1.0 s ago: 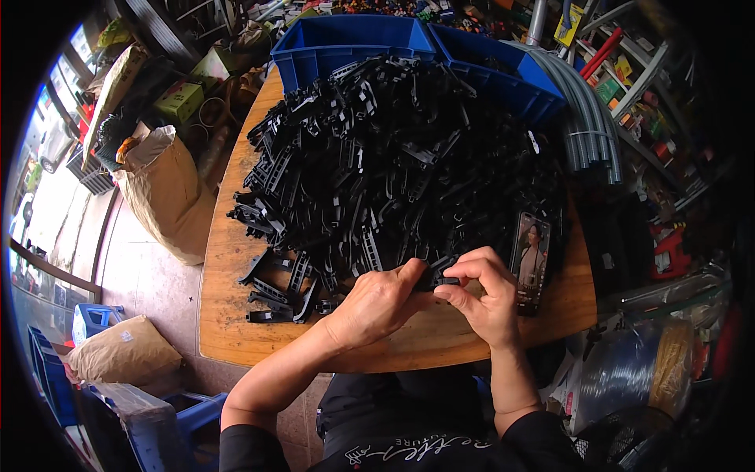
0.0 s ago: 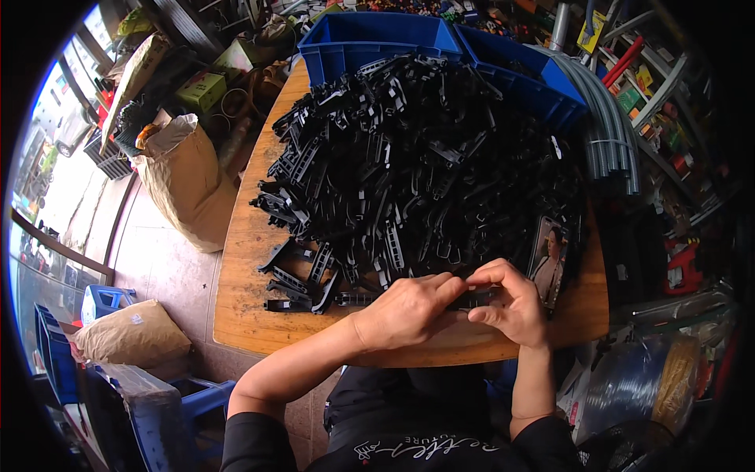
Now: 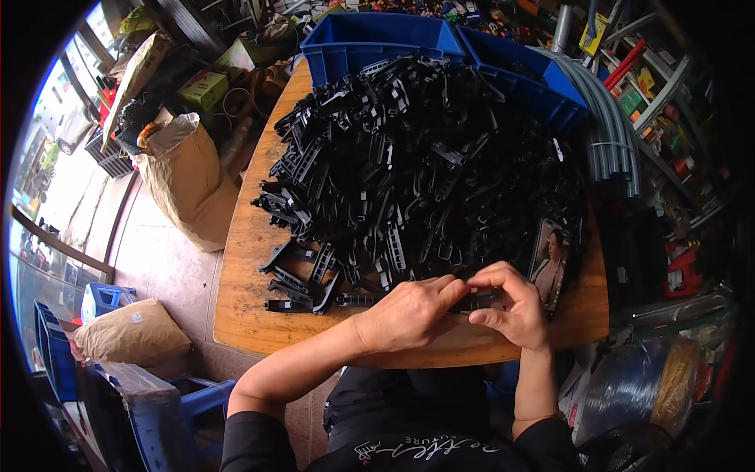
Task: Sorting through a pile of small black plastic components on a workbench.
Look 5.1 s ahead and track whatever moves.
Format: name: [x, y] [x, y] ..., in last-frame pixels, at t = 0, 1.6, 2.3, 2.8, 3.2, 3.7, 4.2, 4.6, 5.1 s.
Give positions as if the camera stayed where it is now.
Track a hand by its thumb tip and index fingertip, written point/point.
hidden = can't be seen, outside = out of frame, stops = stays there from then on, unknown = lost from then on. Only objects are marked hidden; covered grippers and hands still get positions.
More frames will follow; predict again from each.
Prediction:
long black plastic component: hidden [424, 235] [445, 274] [463, 281] [466, 296] [569, 109] hidden hidden hidden
long black plastic component: hidden hidden hidden hidden hidden hidden [392, 183] [429, 213] [450, 245]
small black clip with wire loop: hidden [458, 288] [458, 282] [474, 291] hidden hidden hidden hidden hidden
small black clip with wire loop: hidden hidden hidden hidden hidden hidden [495, 201] [463, 230] [475, 250]
left hand: [459, 320]/[454, 295] [422, 250]/[428, 241] [455, 299]/[445, 269] [460, 305]/[441, 284] [465, 316]/[440, 305] [470, 243]/[446, 225] [411, 209]/[412, 202] [417, 230]/[431, 220] [448, 272]/[448, 240]
right hand: [465, 317]/[478, 286] [472, 296]/[468, 287] [460, 289]/[469, 273] [464, 299]/[484, 256] [468, 306]/[477, 287] [563, 114]/[573, 105] [499, 209]/[500, 198] [466, 248]/[464, 233] [468, 259]/[475, 238]

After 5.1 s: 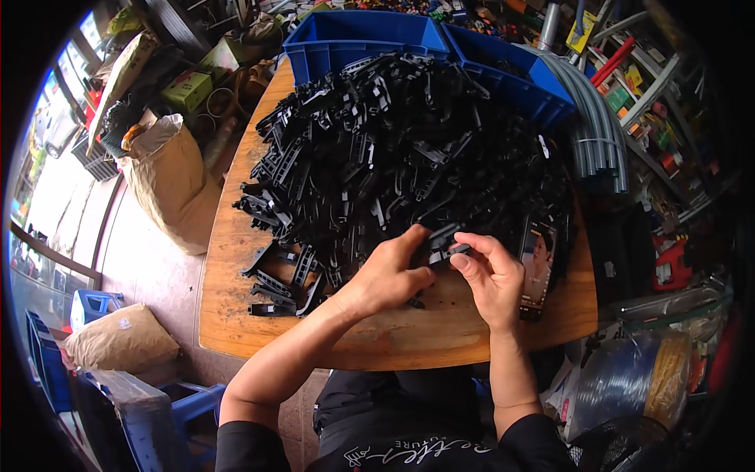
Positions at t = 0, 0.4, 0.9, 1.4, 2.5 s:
long black plastic component: [434, 244] [442, 250] [450, 260] [456, 271] hidden
left hand: [432, 272]/[431, 239] [448, 274]/[421, 258] [449, 283]/[429, 272] [455, 295]/[434, 278] [430, 227]/[439, 209]
right hand: [453, 258]/[459, 237] [452, 261]/[469, 228] [454, 270]/[462, 242] [455, 291]/[460, 259] [539, 46]/[550, 30]

